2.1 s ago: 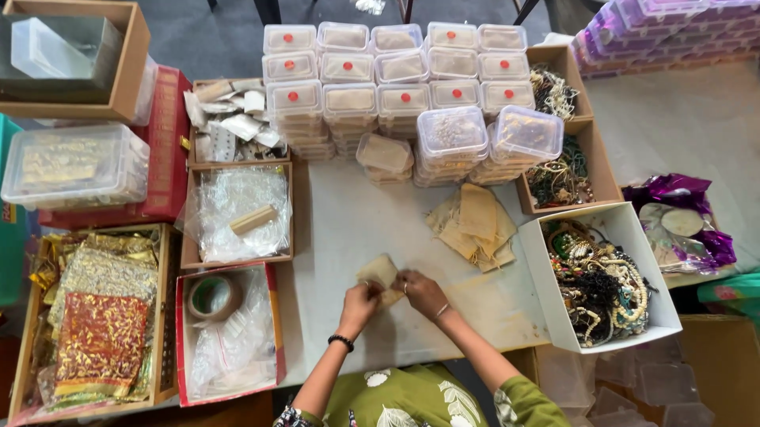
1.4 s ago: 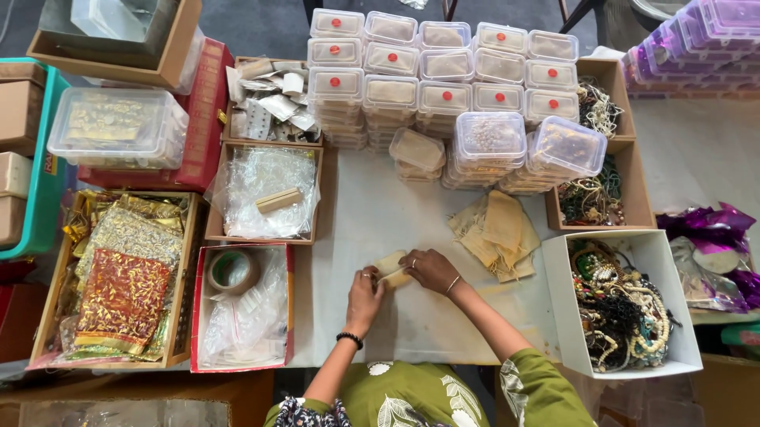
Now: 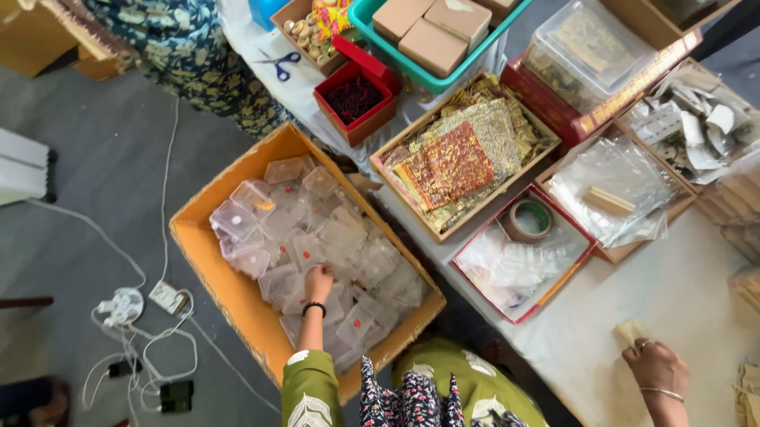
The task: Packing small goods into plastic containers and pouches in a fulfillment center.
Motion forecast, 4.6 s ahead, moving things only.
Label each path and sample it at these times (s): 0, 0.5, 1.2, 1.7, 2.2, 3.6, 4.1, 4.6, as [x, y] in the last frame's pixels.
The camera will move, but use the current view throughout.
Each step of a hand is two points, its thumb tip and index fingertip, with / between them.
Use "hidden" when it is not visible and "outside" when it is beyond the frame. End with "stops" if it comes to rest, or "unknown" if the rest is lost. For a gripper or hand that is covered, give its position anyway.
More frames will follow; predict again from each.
beige cloth pouch: [629, 333] [629, 340] [612, 338] [636, 386] hidden [634, 364] [641, 373] [638, 371]
clear plastic container with red sticker: hidden [309, 247] [350, 239] [576, 318] [631, 362] [599, 359] [607, 368] [605, 366]
left hand: [334, 270]/[333, 264] [320, 245]/[290, 247] [329, 237]/[340, 221] [592, 343]/[586, 290] [650, 367]/[647, 339] [637, 350]/[637, 352] [638, 347]/[630, 348] [620, 352]/[628, 346]
right hand: [628, 348]/[637, 343] [621, 352]/[630, 353] [602, 348]/[609, 354] [642, 405]/[652, 396] outside/[680, 390] [645, 367]/[648, 353] [657, 393]/[656, 379] [650, 397]/[653, 392]

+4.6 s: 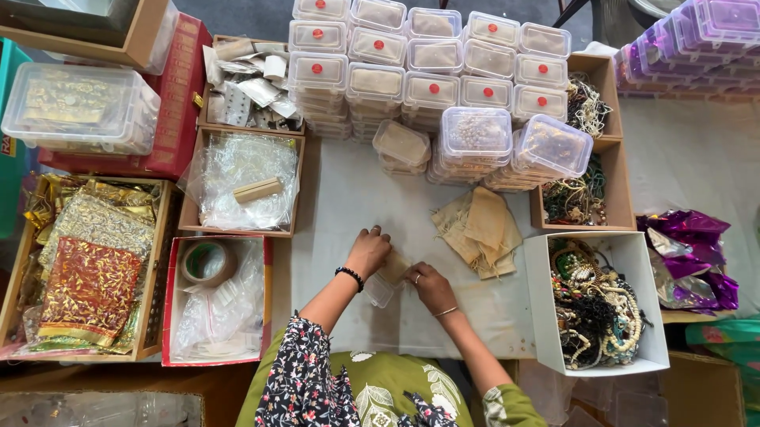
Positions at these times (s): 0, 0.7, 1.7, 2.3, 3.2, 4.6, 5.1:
clear plastic container with red sticker: [387, 276] [386, 269] [383, 264] [387, 251] [401, 132] stops
beige cloth pouch: [487, 216] [487, 216] [487, 216] [487, 216] [489, 214] [387, 228] [383, 223]
left hand: [381, 261]/[382, 252] [375, 250]/[383, 253] [368, 202]/[370, 197] [368, 153]/[384, 155] [351, 224]/[364, 224] [378, 260]/[383, 257] [373, 245]/[379, 239]
right hand: [408, 279]/[406, 275] [389, 300]/[398, 288] [399, 263]/[402, 260] [375, 252]/[393, 245] [478, 245]/[484, 232] [399, 255]/[393, 253] [400, 238]/[394, 238]

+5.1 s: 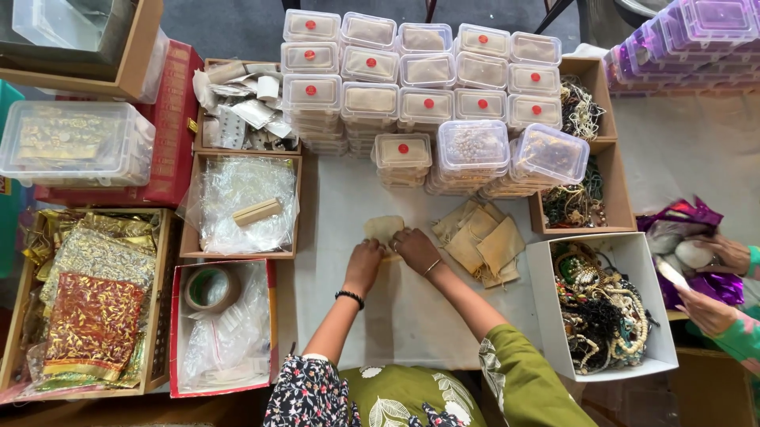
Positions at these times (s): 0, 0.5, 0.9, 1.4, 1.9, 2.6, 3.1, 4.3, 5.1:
beige cloth pouch: [384, 232] [387, 236] [379, 228] [392, 220] [406, 208] [407, 227] [392, 242] [429, 232] [387, 246]
clear plastic container with red sticker: hidden hidden hidden hidden hidden outside outside [388, 256] [393, 240]
left hand: [375, 256]/[381, 250] [376, 239]/[376, 229] [362, 262]/[358, 246] outside outside [182, 418]/[142, 422] outside/[105, 424] [394, 269]/[361, 237] [382, 263]/[382, 243]
right hand: [401, 248]/[396, 248] [397, 236]/[394, 225] [390, 229]/[397, 215] [394, 228]/[406, 219] [402, 217]/[414, 214] [400, 240]/[417, 236] [399, 254]/[410, 243] [442, 245]/[427, 241] [403, 256]/[399, 252]

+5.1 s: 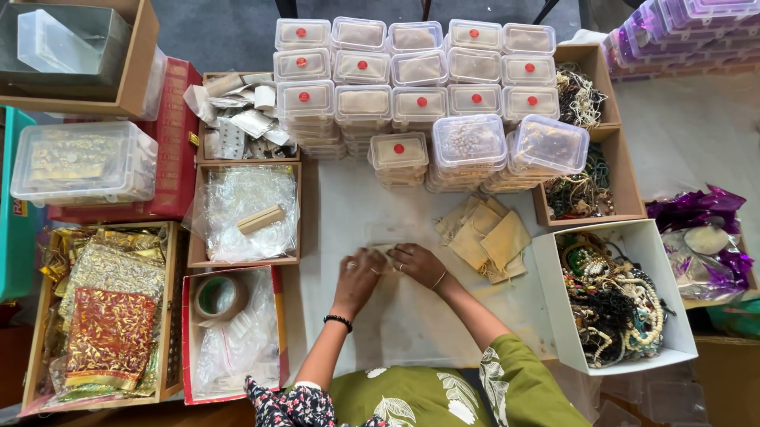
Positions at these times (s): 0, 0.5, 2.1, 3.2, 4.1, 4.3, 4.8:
beige cloth pouch: [382, 255] [381, 253] [376, 233] hidden hidden hidden hidden
clear plastic container with red sticker: [382, 251] [382, 248] [376, 233] [355, 176] stops
beige cloth pouch: [505, 238] [505, 238] [505, 238] [505, 238] [485, 228] [395, 265] [392, 263]
left hand: [378, 272]/[376, 252] [380, 271]/[378, 263] [355, 328]/[359, 320] [125, 399]/[121, 417] [338, 299]/[358, 290] [361, 285]/[372, 283] [360, 271]/[354, 281]
right hand: [399, 264]/[394, 260] [421, 270]/[393, 261] [394, 247]/[385, 236] outside [508, 242]/[506, 233] [423, 285]/[421, 271] [410, 291]/[407, 282]

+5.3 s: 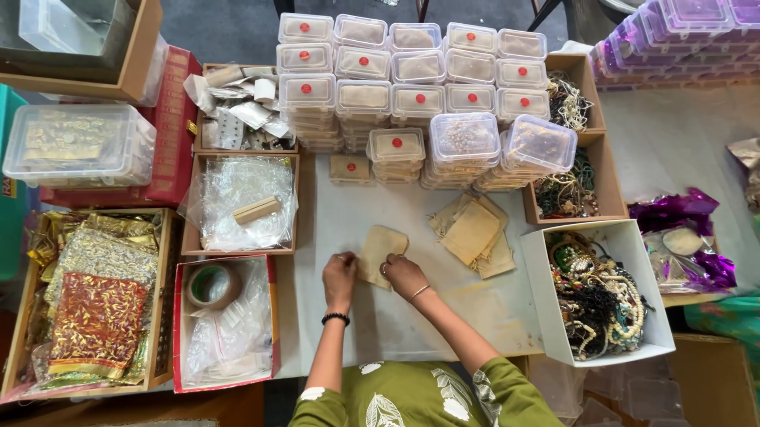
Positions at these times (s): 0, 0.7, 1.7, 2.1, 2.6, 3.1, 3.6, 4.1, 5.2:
beige cloth pouch: [381, 255] [387, 241] [382, 241] [379, 247] [379, 256] [378, 269] [391, 275] [377, 271] [384, 263]
clear plastic container: hidden hidden hidden hidden hidden outside [182, 379] [367, 288] [381, 261]
left hand: [354, 260]/[352, 258] [375, 253]/[377, 248] [373, 299]/[373, 285] outside outside outside [245, 361]/[247, 339] [361, 294]/[359, 278] [396, 290]/[381, 256]
right hand: [389, 274]/[389, 273] [390, 262]/[388, 246] [394, 247]/[405, 242] [388, 249]/[394, 243] [396, 256]/[404, 254] [395, 266]/[403, 265] [411, 275]/[417, 266] [391, 275]/[384, 269] [389, 266]/[389, 259]

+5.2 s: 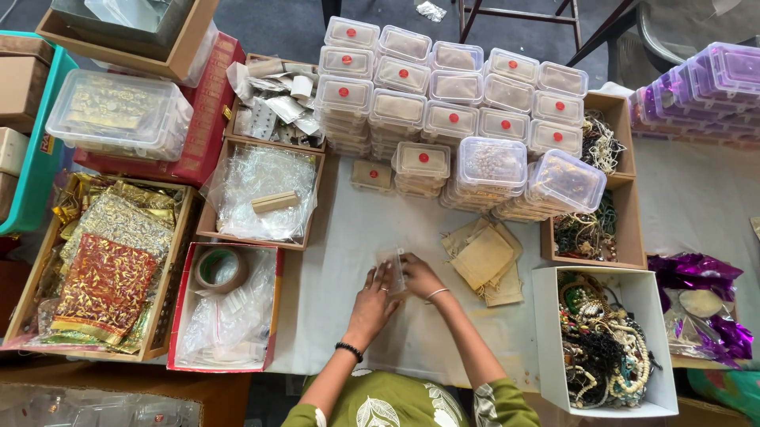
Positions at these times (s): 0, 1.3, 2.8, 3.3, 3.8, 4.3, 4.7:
beige cloth pouch: [392, 273] [386, 274] [363, 183] stops
clear plastic container: [389, 270] [386, 274] [363, 183] stops
left hand: [399, 302]/[389, 266] [389, 305]/[397, 272] [320, 389]/[336, 345] [409, 148]/[406, 148] [436, 153]/[408, 161] [406, 152]/[406, 165] [377, 212]/[393, 210]
right hand: [396, 276]/[396, 269] [404, 284]/[422, 264] [358, 197]/[362, 196] [454, 304]/[441, 296] [467, 209]/[438, 187] [473, 214]/[442, 196] [465, 196]/[436, 176]

